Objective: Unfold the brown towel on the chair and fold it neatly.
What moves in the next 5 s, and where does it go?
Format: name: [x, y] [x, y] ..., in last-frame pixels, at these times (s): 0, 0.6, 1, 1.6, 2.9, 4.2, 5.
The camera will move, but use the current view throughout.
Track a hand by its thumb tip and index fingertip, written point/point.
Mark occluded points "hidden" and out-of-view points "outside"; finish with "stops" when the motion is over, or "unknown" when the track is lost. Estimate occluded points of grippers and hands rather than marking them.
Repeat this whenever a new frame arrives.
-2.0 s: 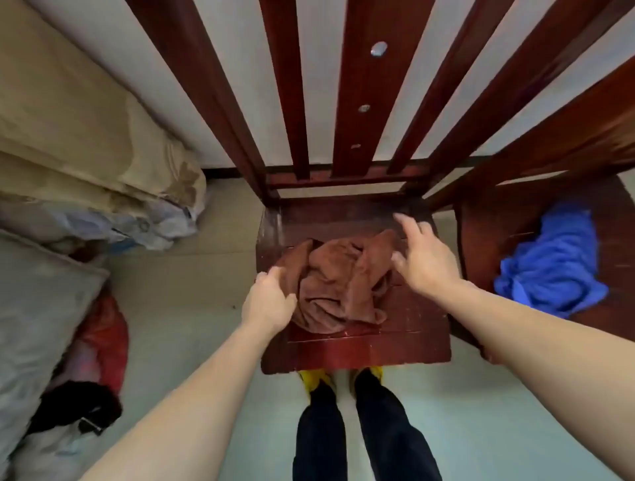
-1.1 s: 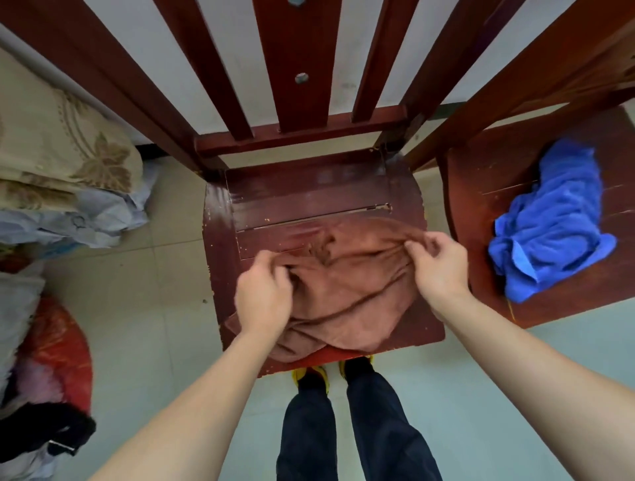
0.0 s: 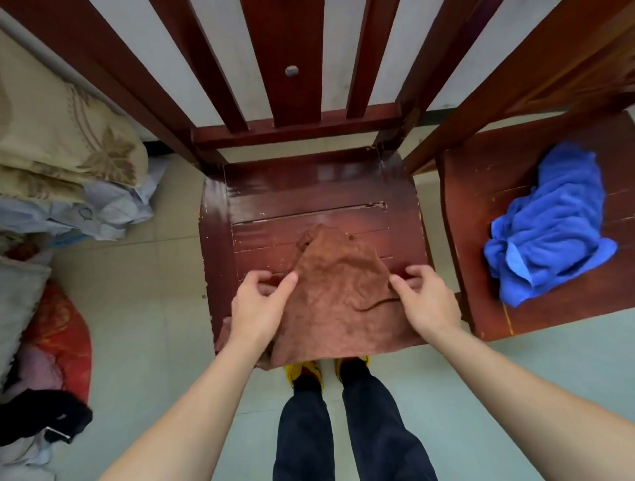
brown towel: [335, 300] [322, 303] [313, 291] [323, 277] [337, 262] [323, 259] [320, 250]
left hand: [299, 276]/[277, 277] [289, 330]/[267, 329] [280, 261]/[271, 258] [283, 270]/[282, 256] [251, 235]/[232, 231] [244, 294]/[226, 290] [254, 301]/[262, 311]
right hand: [393, 275]/[406, 272] [388, 304]/[394, 301] [351, 248]/[356, 247] [365, 245]/[373, 239] [406, 190]/[418, 185] [401, 270]/[418, 272] [412, 229]/[422, 248]

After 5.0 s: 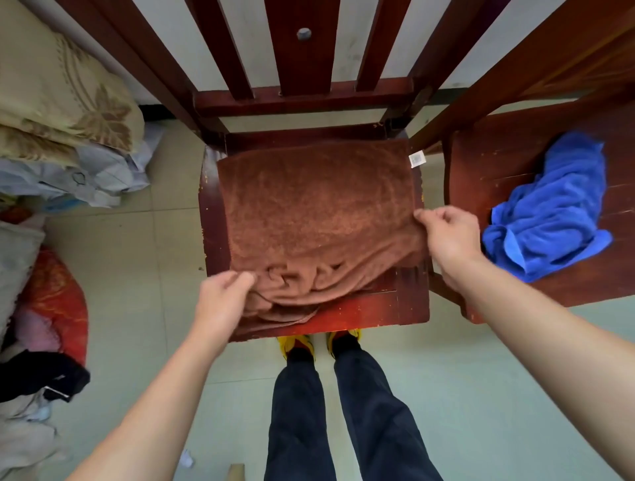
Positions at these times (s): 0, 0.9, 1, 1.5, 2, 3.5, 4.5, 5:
brown towel: [321, 228] [317, 229] [316, 230] [334, 311] [361, 451] [338, 303] [331, 250] [329, 254]
left hand: [254, 275]/[261, 285] [251, 282]/[244, 291] [245, 291]/[238, 299] [257, 376]/[259, 396] outside [218, 266]/[224, 265] [243, 189]/[219, 196] [253, 312]/[240, 326]
right hand: [415, 211]/[423, 231] [384, 238]/[388, 244] [364, 269]/[369, 268] [392, 369]/[405, 366] outside [479, 235]/[474, 238] [423, 184]/[438, 195] [426, 295]/[434, 306]

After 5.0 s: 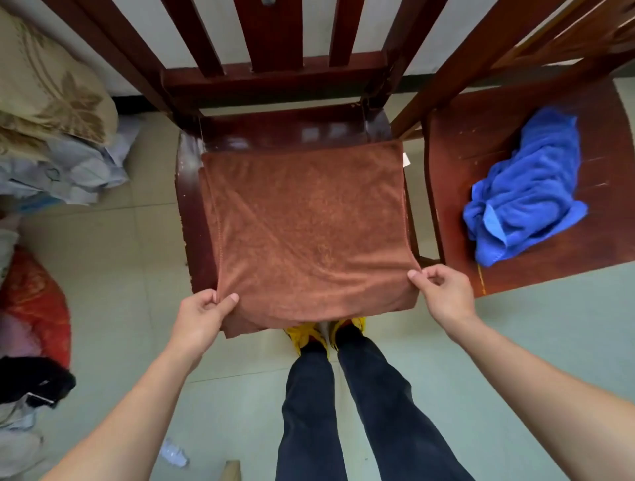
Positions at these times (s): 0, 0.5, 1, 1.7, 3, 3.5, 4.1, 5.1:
brown towel: [311, 236] [309, 238] [310, 250] [316, 266] [312, 239] [317, 235] stops
left hand: [235, 298]/[221, 312] [243, 326]/[240, 328] [227, 334]/[233, 340] [248, 372]/[245, 370] [199, 184]/[207, 181] [245, 199]/[244, 189] [279, 270]/[277, 258] [321, 260]/[295, 193]
right hand: [409, 273]/[418, 284] [395, 304]/[416, 312] [404, 310]/[408, 324] [410, 338]/[418, 344] [416, 187]/[413, 178] [402, 155]/[398, 145] [406, 233]/[412, 230] [379, 235]/[383, 228]

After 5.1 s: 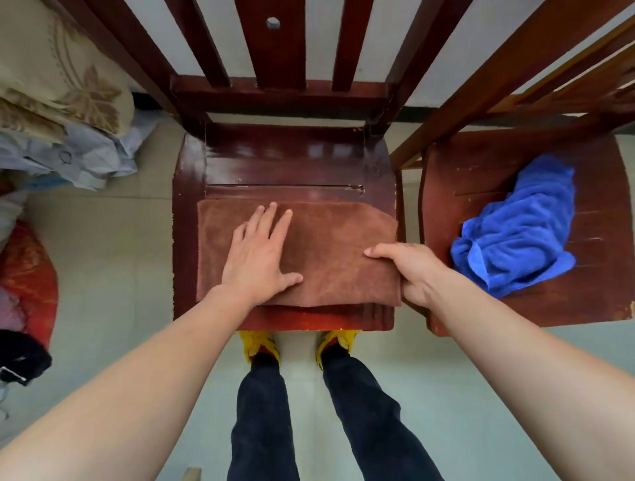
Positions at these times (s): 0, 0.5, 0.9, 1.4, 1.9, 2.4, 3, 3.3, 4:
brown towel: [303, 253] [235, 251] [240, 252] [244, 249] [246, 245] [253, 250] [267, 254] [262, 261] [269, 264]
left hand: [303, 276]/[286, 207] [155, 273]/[153, 260] [150, 256]/[153, 243] [198, 242]/[198, 213] [221, 272]/[224, 220] [227, 280]/[233, 240] [265, 171]/[263, 212] [237, 235]/[237, 221] [227, 250]/[249, 235]
right hand: [362, 259]/[368, 253] [221, 257]/[248, 231] [216, 243]/[226, 225] [280, 170]/[268, 162] [267, 260]/[256, 254] [289, 255]/[307, 255] [297, 269]/[297, 242] [278, 314]/[284, 296] [272, 326]/[278, 304]

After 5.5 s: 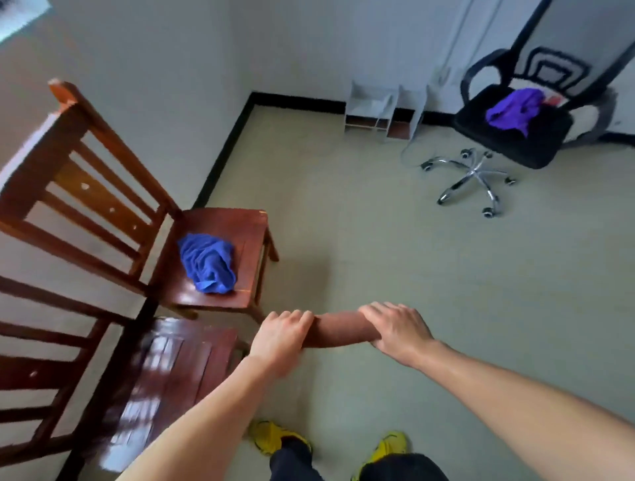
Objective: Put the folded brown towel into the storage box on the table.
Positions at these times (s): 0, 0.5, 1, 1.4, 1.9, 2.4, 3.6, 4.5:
brown towel: [340, 329] [622, 267] outside outside outside outside outside outside
left hand: [288, 366]/[299, 339] [561, 255]/[579, 236] outside outside outside outside outside outside
right hand: [377, 355]/[369, 326] outside outside outside outside outside outside outside

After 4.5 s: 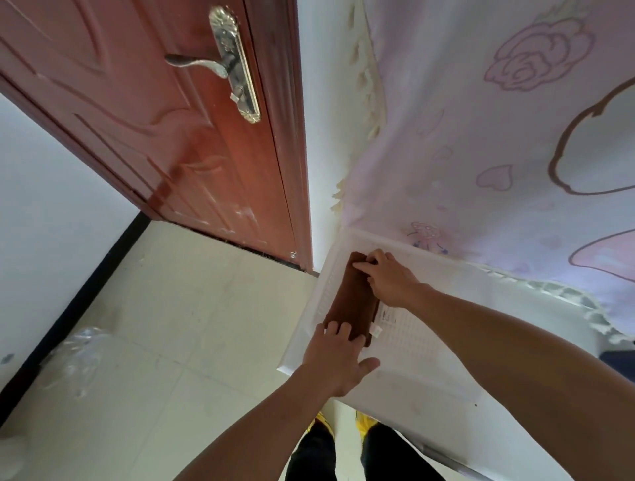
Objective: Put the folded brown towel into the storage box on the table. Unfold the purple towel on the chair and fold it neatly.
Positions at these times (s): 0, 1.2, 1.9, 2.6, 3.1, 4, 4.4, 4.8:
right hand: [371, 277]/[355, 262] outside unknown

